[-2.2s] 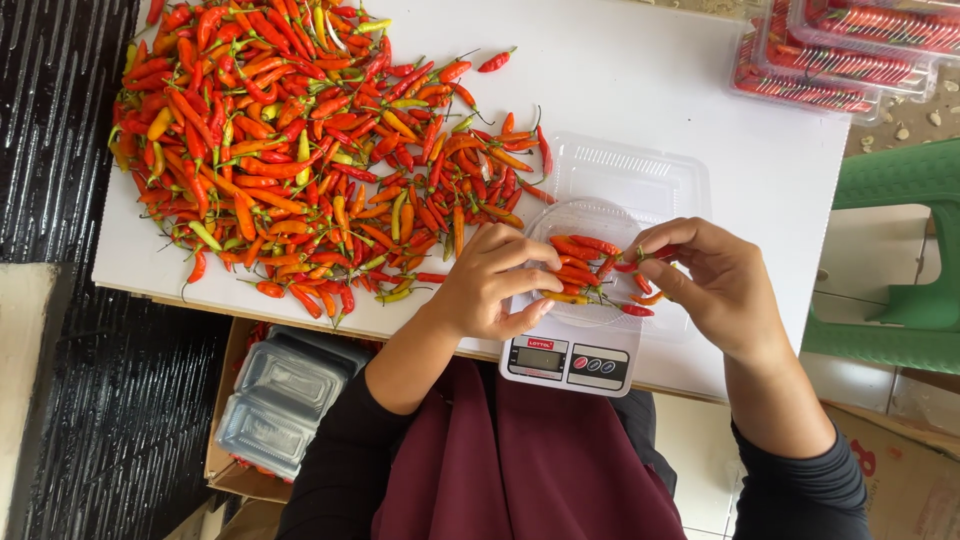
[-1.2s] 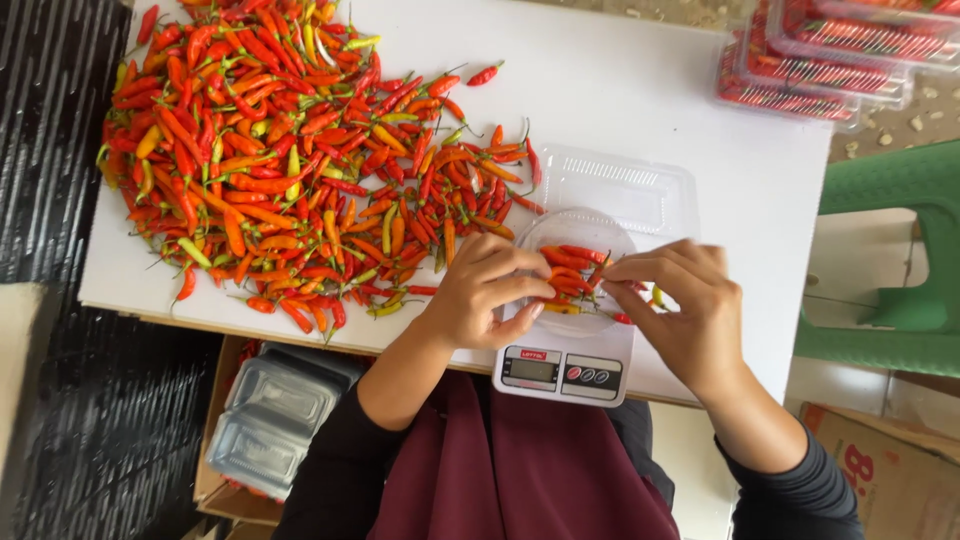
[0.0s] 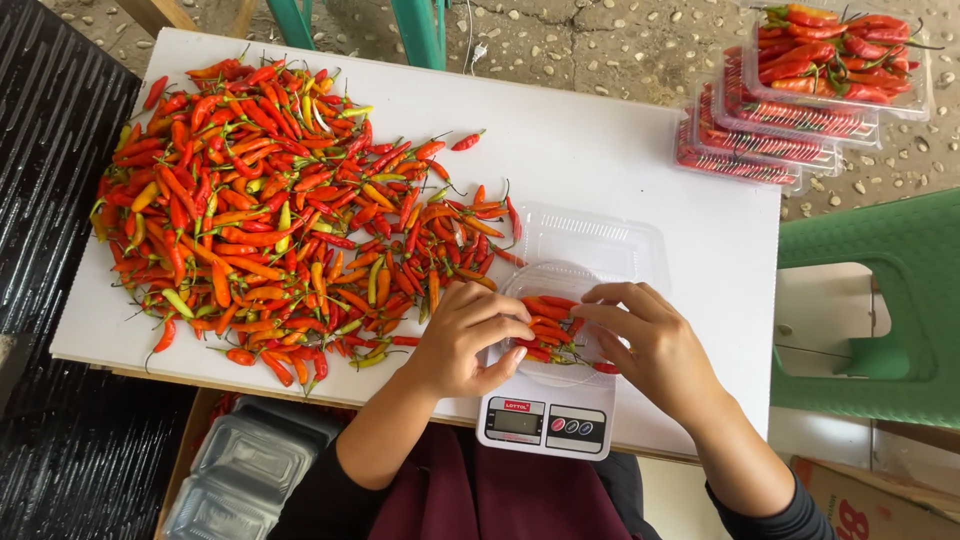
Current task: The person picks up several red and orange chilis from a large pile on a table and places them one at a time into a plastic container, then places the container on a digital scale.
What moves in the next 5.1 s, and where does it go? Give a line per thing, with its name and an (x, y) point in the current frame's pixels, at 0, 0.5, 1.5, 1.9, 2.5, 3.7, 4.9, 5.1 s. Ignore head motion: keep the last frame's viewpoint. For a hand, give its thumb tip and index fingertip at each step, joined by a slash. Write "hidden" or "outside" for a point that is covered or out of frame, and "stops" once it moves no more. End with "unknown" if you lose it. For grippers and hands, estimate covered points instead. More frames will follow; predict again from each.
small yellow-green chili: hidden hidden (612, 328) (614, 329) (589, 333) (587, 340) hidden hidden
left hand: (525, 349)/(531, 339) (523, 348)/(530, 339) (525, 359)/(532, 354) (524, 359)/(538, 342) (526, 356)/(546, 320) (528, 366)/(557, 316) (531, 361)/(552, 320) (531, 359)/(549, 320)
right hand: (596, 325)/(576, 314) (598, 347)/(596, 341) (629, 334)/(618, 322) (607, 338)/(613, 324) (607, 340)/(606, 333) (612, 318)/(604, 310) (594, 337)/(589, 333) (599, 329)/(594, 333)

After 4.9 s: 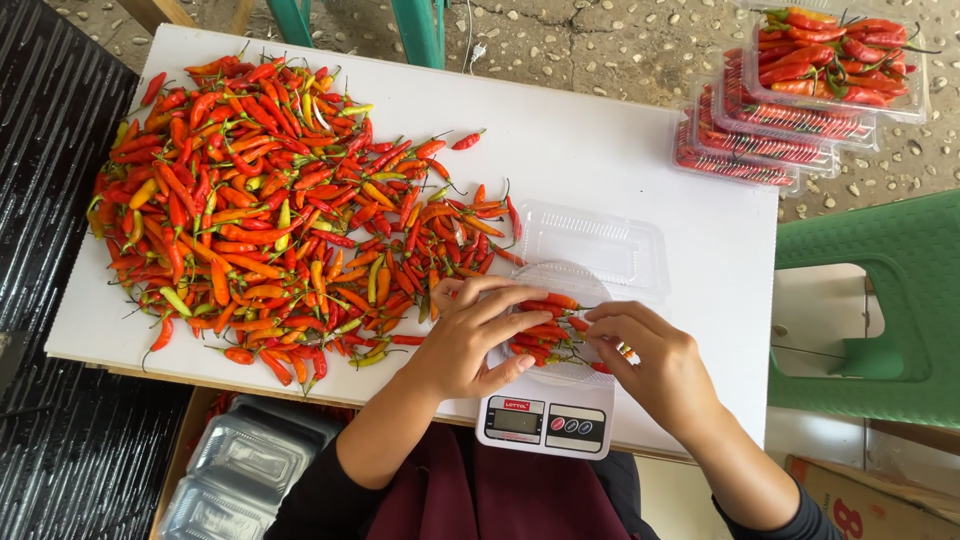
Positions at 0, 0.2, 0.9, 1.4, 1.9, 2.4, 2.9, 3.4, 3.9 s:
right hand: (595, 335)/(589, 332) (599, 327)/(594, 331) (593, 340)/(594, 333) (586, 346)/(583, 331) (597, 339)/(590, 336) (592, 324)/(593, 320) (585, 322)/(593, 325) (631, 325)/(627, 317) (639, 342)/(614, 332)

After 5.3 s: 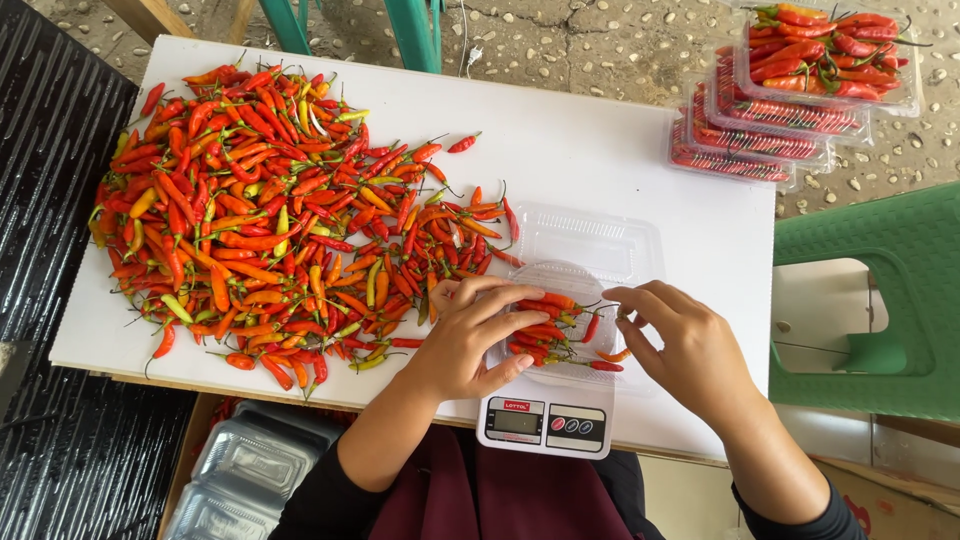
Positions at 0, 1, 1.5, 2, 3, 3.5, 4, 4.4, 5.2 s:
short red chili: (591, 327) (592, 335) (592, 339) (593, 333) (566, 324) hidden hidden hidden hidden
right hand: (623, 318)/(613, 304) (580, 331)/(579, 335) (610, 331)/(592, 326) (611, 335)/(603, 333) (585, 337)/(577, 337) (622, 342)/(612, 337) (603, 365)/(604, 348) (612, 366)/(603, 354) (607, 359)/(606, 358)

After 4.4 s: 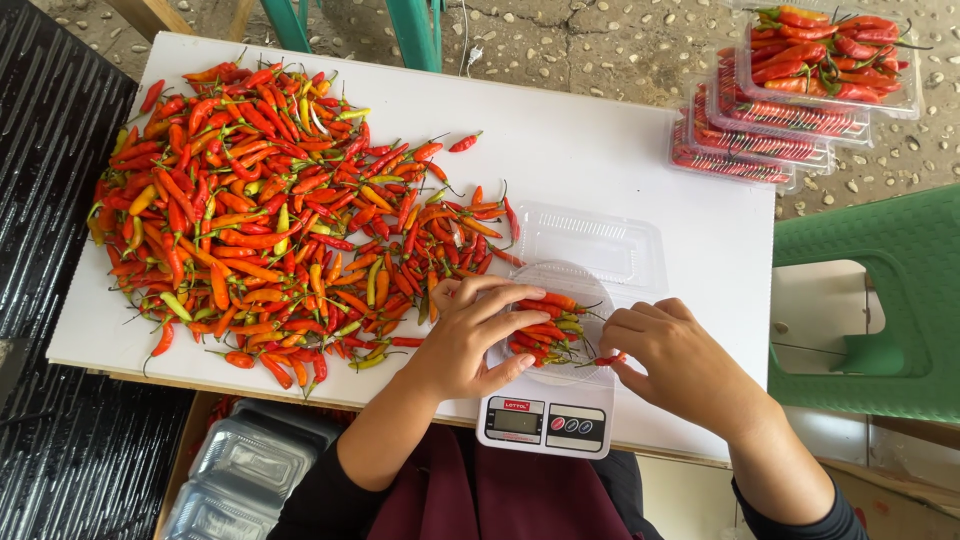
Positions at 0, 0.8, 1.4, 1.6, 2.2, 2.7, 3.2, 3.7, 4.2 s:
small red chili: (607, 360) (596, 356) (574, 355) (568, 354) (560, 354) stops
small orange chili: hidden hidden hidden hidden (629, 342) (627, 344) (593, 344) (584, 343) (583, 345)
right hand: (613, 367)/(604, 354) (608, 359)/(607, 358) (593, 359)/(589, 362) (589, 354)/(589, 360) (640, 341)/(615, 328) (640, 335)/(626, 334) (610, 341)/(606, 340) (603, 339)/(609, 354) (606, 356)/(600, 357)

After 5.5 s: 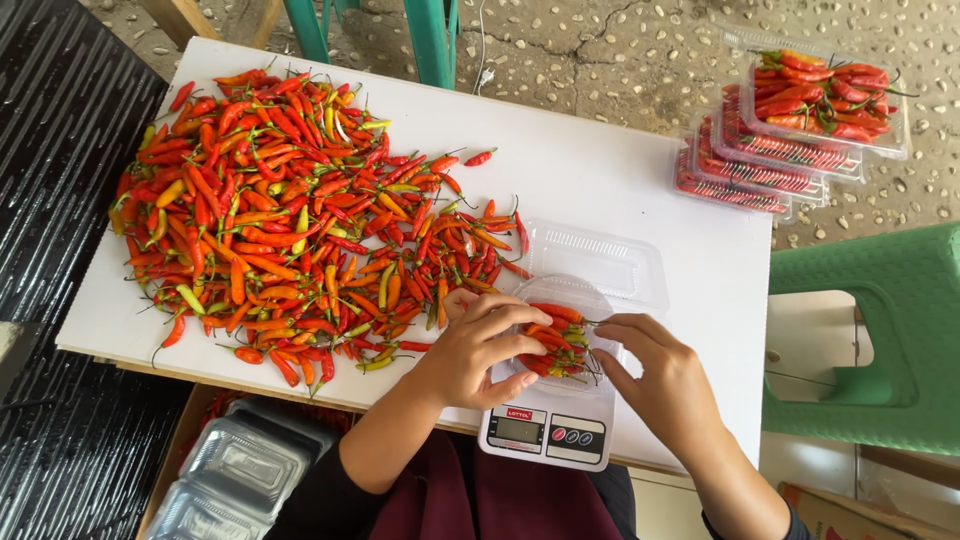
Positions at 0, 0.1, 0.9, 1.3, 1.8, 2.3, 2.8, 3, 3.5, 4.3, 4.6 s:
handful of red and orange chilis: hidden hidden hidden hidden hidden (356, 182) (373, 186) (378, 172) (413, 165) (495, 247) (516, 264)
left hand: (535, 377)/(545, 355) (531, 372)/(542, 353) (356, 295)/(358, 266) (356, 294)/(362, 268) (361, 291)/(371, 272) (363, 291)/(377, 276) (364, 290)/(380, 278) (366, 290)/(382, 277) (408, 290)/(401, 269) (468, 249)/(470, 212) (491, 231)/(515, 210)
right hand: (601, 347)/(599, 332) (606, 343)/(606, 333) (361, 236)/(317, 162) (348, 235)/(331, 166) (353, 230)/(320, 170) (359, 225)/(328, 181) (369, 203)/(348, 186) (371, 190)/(357, 179) (418, 177)/(409, 159) (501, 295)/(479, 251) (531, 309)/(502, 256)

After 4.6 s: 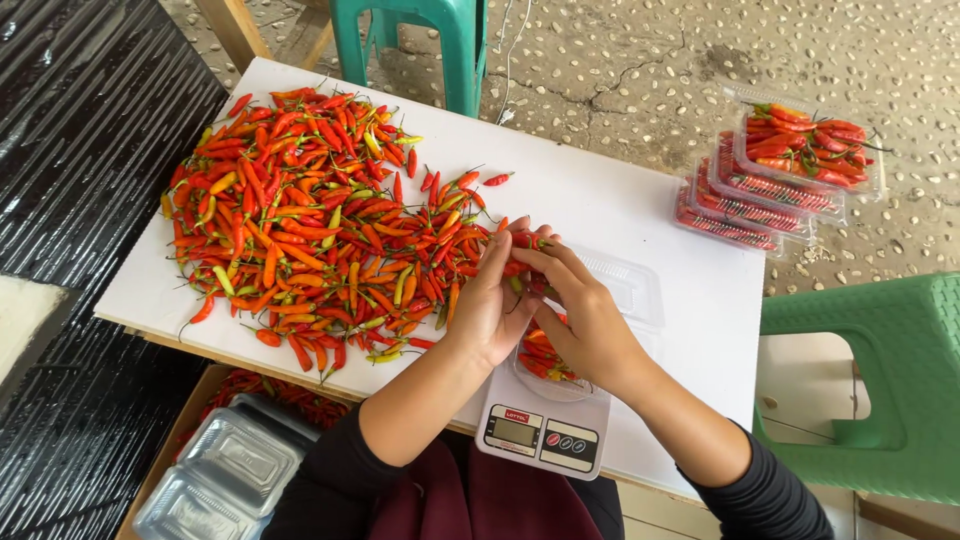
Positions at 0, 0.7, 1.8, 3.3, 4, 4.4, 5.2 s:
handful of red and orange chilis: (523, 262) (553, 261) (555, 266) (540, 256) (577, 283) (556, 270) (556, 269)
glossy red chili: hidden hidden (571, 250) (628, 320) (632, 310) stops
slender red-orange chili: hidden hidden hidden (550, 249) (602, 290) (655, 326) (617, 342)
left hand: (503, 233)/(525, 219) (532, 236)/(555, 231) (550, 245)/(559, 234) (533, 235)/(537, 223) (590, 279)/(592, 268) (562, 258)/(562, 247) (563, 255)/(563, 245)
right hand: (533, 302)/(512, 251) (573, 268)/(554, 239) (583, 264)/(585, 258) (619, 336)/(621, 327) (619, 309)/(624, 297) (662, 320)/(658, 320) (611, 350)/(614, 334)

